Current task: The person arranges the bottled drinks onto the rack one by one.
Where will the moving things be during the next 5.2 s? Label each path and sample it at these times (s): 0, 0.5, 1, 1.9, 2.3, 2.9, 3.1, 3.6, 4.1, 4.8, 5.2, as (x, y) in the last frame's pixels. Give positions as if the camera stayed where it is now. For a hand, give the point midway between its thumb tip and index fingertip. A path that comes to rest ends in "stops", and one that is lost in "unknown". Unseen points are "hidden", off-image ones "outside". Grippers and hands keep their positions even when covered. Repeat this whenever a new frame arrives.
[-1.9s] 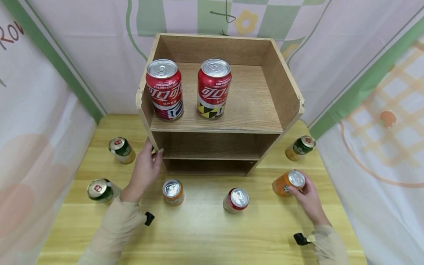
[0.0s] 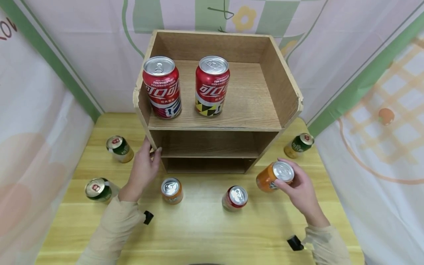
orange soda can: (274, 177) (262, 167) (239, 155) (199, 146) (188, 143) (178, 142) (177, 142) (175, 142) (172, 142) (170, 141) (169, 140)
right hand: (285, 170) (271, 160) (248, 147) (206, 135) (196, 133) (184, 127) (184, 125) (181, 125) (181, 126) (176, 123) (176, 122)

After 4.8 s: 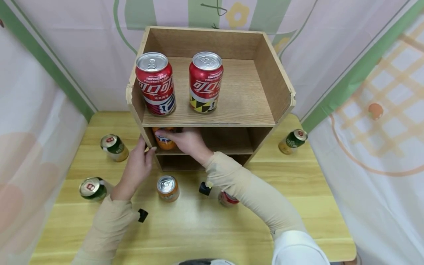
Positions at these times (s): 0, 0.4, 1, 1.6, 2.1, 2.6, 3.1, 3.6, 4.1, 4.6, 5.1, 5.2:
right hand: (170, 121) (171, 119) (175, 123) (200, 136) (232, 147) (287, 150) (328, 134) (334, 125) (324, 127) (312, 131) (306, 132) (306, 132)

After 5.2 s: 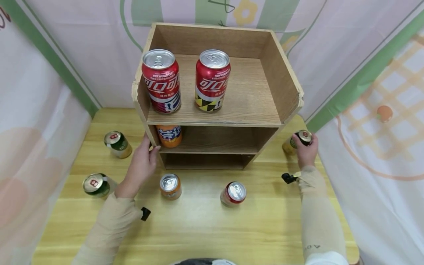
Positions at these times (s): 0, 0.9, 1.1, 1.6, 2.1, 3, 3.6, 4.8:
green and gold can: (296, 142) (296, 145) (297, 146) (297, 150) (293, 159) (229, 172) (203, 177) (188, 170)
right hand: (311, 133) (311, 135) (311, 137) (309, 142) (306, 152) (234, 168) (208, 172) (194, 162)

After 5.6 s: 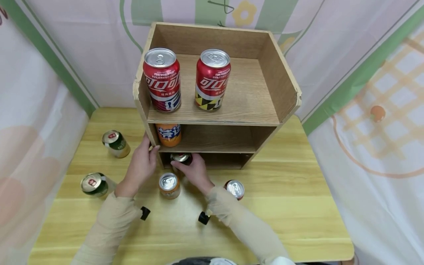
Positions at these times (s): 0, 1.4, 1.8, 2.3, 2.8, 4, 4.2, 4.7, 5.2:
green and gold can: (180, 162) (174, 158) stops
right hand: (185, 155) (180, 147) (179, 147) (178, 146) (178, 146) (201, 171) (214, 174) (255, 178) (252, 184)

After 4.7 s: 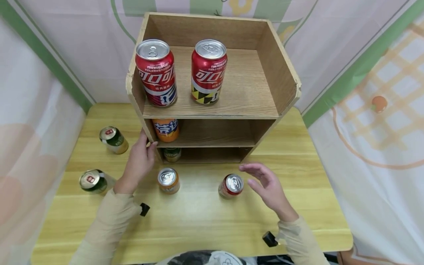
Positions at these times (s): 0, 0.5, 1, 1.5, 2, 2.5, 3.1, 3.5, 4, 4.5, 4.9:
red Coca-Cola can: (231, 186) (231, 186) (231, 186) (231, 186) (231, 186) (231, 186) (237, 177) (245, 170) (259, 152) (273, 124) (279, 90)
right hand: (254, 173) (251, 179) (242, 182) (239, 183) (237, 183) (239, 181) (246, 171) (253, 162) (268, 143) (284, 109) (292, 72)

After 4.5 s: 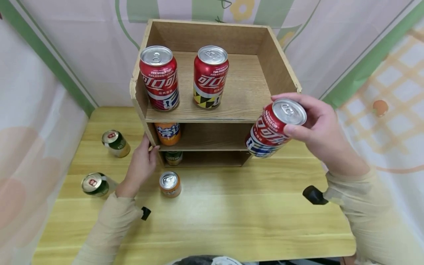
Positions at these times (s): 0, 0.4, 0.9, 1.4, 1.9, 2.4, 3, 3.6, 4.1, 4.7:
red Coca-Cola can: (274, 128) (280, 95) (267, 77) (263, 77) stops
right hand: (284, 113) (293, 77) (275, 58) (270, 61) (268, 64) (269, 63) (268, 62) (268, 59) stops

